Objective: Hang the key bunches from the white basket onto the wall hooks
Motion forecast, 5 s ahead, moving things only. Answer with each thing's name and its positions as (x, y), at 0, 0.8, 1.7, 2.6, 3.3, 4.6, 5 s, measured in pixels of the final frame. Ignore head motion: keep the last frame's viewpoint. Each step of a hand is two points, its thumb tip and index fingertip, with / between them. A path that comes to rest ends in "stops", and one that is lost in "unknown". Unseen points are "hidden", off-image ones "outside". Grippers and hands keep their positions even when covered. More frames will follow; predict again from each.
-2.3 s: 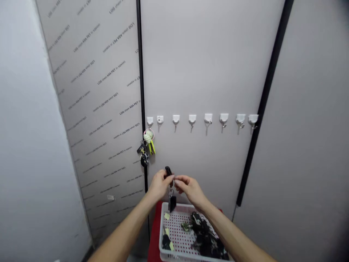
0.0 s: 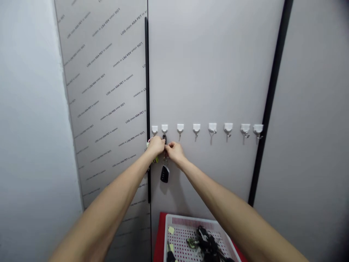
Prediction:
key bunch with gold wheel charm: (193, 243) (193, 243) (201, 238) (195, 200) (176, 149) (178, 153) (178, 153)
left hand: (165, 142)/(165, 146) (189, 250)/(190, 237) (189, 230)/(192, 228) (182, 180)/(183, 178) (177, 138)/(179, 134) (194, 250)/(196, 244) outside/(200, 248)
right hand: (165, 146)/(165, 149) (213, 248)/(208, 241) (212, 248)/(202, 229) (188, 178)/(187, 183) (181, 134)/(180, 135) (231, 242)/(215, 214) (209, 252)/(205, 243)

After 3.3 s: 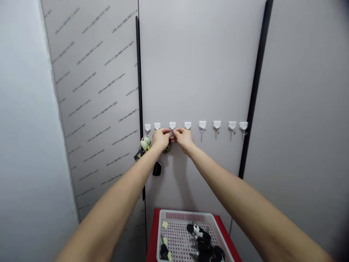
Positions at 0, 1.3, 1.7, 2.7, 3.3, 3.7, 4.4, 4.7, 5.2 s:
black keys with silver clip: hidden hidden hidden hidden hidden hidden hidden (191, 242) (195, 221)
left hand: (169, 135)/(171, 132) (185, 240)/(187, 235) (192, 253)/(191, 238) (182, 235)/(182, 225) (178, 229)/(179, 223) (173, 232)/(176, 224) (187, 244)/(189, 231) (183, 243)/(188, 234) (192, 212)/(194, 209)
right hand: (173, 132)/(172, 133) (215, 227)/(203, 204) (200, 240)/(196, 233) (206, 221)/(203, 218) (209, 232)/(203, 225) (193, 229)/(189, 225) (200, 230)/(192, 226) (200, 248)/(192, 244) (191, 205)/(186, 203)

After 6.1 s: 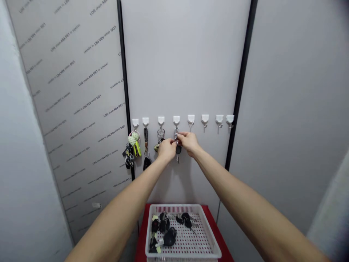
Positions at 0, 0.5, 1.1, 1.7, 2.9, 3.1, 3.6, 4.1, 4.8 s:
bunch of black-headed keys: hidden hidden hidden hidden (188, 220) (193, 185) (191, 128) (191, 137) (191, 137)
left hand: (175, 143)/(177, 143) (169, 216)/(170, 209) (180, 234)/(176, 224) unknown
right hand: (176, 134)/(174, 134) (184, 210)/(180, 205) (187, 224)/(186, 222) (185, 239)/(181, 230) (192, 205)/(191, 208) (195, 176)/(194, 178) (195, 121)/(194, 122) (195, 170)/(192, 166) (186, 231)/(181, 224)

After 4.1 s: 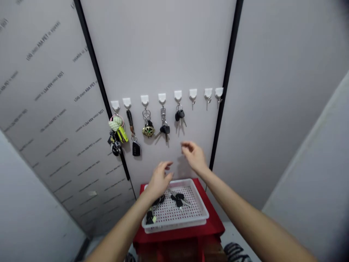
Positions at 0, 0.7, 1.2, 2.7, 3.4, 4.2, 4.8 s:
bunch of black-headed keys: hidden (171, 202) (168, 207) (193, 115) stops
bunch of black and silver keys: hidden hidden hidden hidden (173, 201) (170, 191) (176, 192)
left hand: (171, 173)/(173, 163) (158, 207)/(162, 200) (166, 199)/(170, 198) (191, 136)/(190, 124) (171, 209)/(172, 197) (166, 191)/(168, 190) (166, 189)/(170, 188)
right hand: (184, 148)/(181, 145) (178, 202)/(174, 197) (169, 203)/(165, 203) (195, 106)/(193, 106) (175, 203)/(171, 197) (176, 193)/(175, 196) (177, 182)/(175, 182)

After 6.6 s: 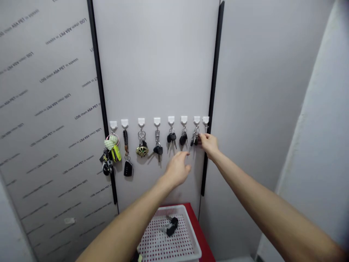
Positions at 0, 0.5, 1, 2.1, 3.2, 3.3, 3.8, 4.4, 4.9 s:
bunch of black-headed keys: (172, 226) (172, 226) (163, 233) (171, 199) (209, 132) (209, 132) (206, 135) stops
left hand: (189, 166)/(190, 154) (161, 256)/(166, 241) (165, 241)/(167, 233) (161, 195)/(162, 195) (209, 143)/(211, 136) (209, 145)/(211, 137) (164, 210)/(165, 199) (142, 160)/(124, 132) (114, 155)/(99, 147)
right hand: (201, 133)/(198, 137) (171, 255)/(165, 241) (171, 238)/(168, 234) (176, 193)/(176, 199) (209, 126)/(210, 127) (209, 127)/(209, 128) (191, 199)/(188, 195) (154, 155)/(166, 129) (151, 157)/(151, 149)

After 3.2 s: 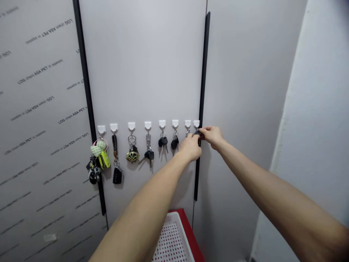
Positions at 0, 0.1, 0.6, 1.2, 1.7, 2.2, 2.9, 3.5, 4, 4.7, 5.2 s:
key bunch with rope ball and neon yellow tag: (98, 159) (98, 159) (98, 159) (98, 159) (98, 155) (101, 155) (92, 130) (81, 96) (120, 158) (143, 246) (143, 246)
black car key fob with strap: (117, 163) (117, 163) (117, 163) (117, 163) (117, 163) (111, 157) (106, 143) (101, 128) (117, 199) (130, 239) (130, 239)
key bunch with gold wheel charm: (133, 154) (133, 154) (133, 154) (133, 154) (133, 154) (131, 152) (118, 164) (159, 251) stops
black keys with silver clip: (149, 154) (149, 154) (149, 154) (149, 154) (145, 151) (140, 141) (140, 141) (140, 141) (144, 129) (167, 243) (167, 243)
bunch of black-headed keys: (162, 143) (162, 143) (162, 143) (162, 143) (162, 143) (162, 143) (162, 143) (162, 143) (162, 143) (162, 143) (163, 122)
bunch of black-headed keys: (174, 143) (174, 143) (174, 143) (174, 143) (174, 143) (174, 143) (174, 143) (174, 143) (174, 143) (174, 143) (175, 120)
left hand: (198, 147)/(201, 140) (198, 149)/(201, 141) (155, 219)/(157, 207) (127, 168)/(108, 138) (100, 162)/(84, 154) (105, 168)/(86, 157) unknown
right hand: (198, 130)/(199, 131) (199, 131)/(199, 132) (183, 206)/(180, 201) (141, 162)/(153, 134) (140, 164)/(140, 155) (130, 148)/(129, 151) (116, 161)/(117, 162) (148, 169)/(148, 165) (149, 123)/(148, 127) (174, 155)/(174, 149) (176, 121)/(174, 124)

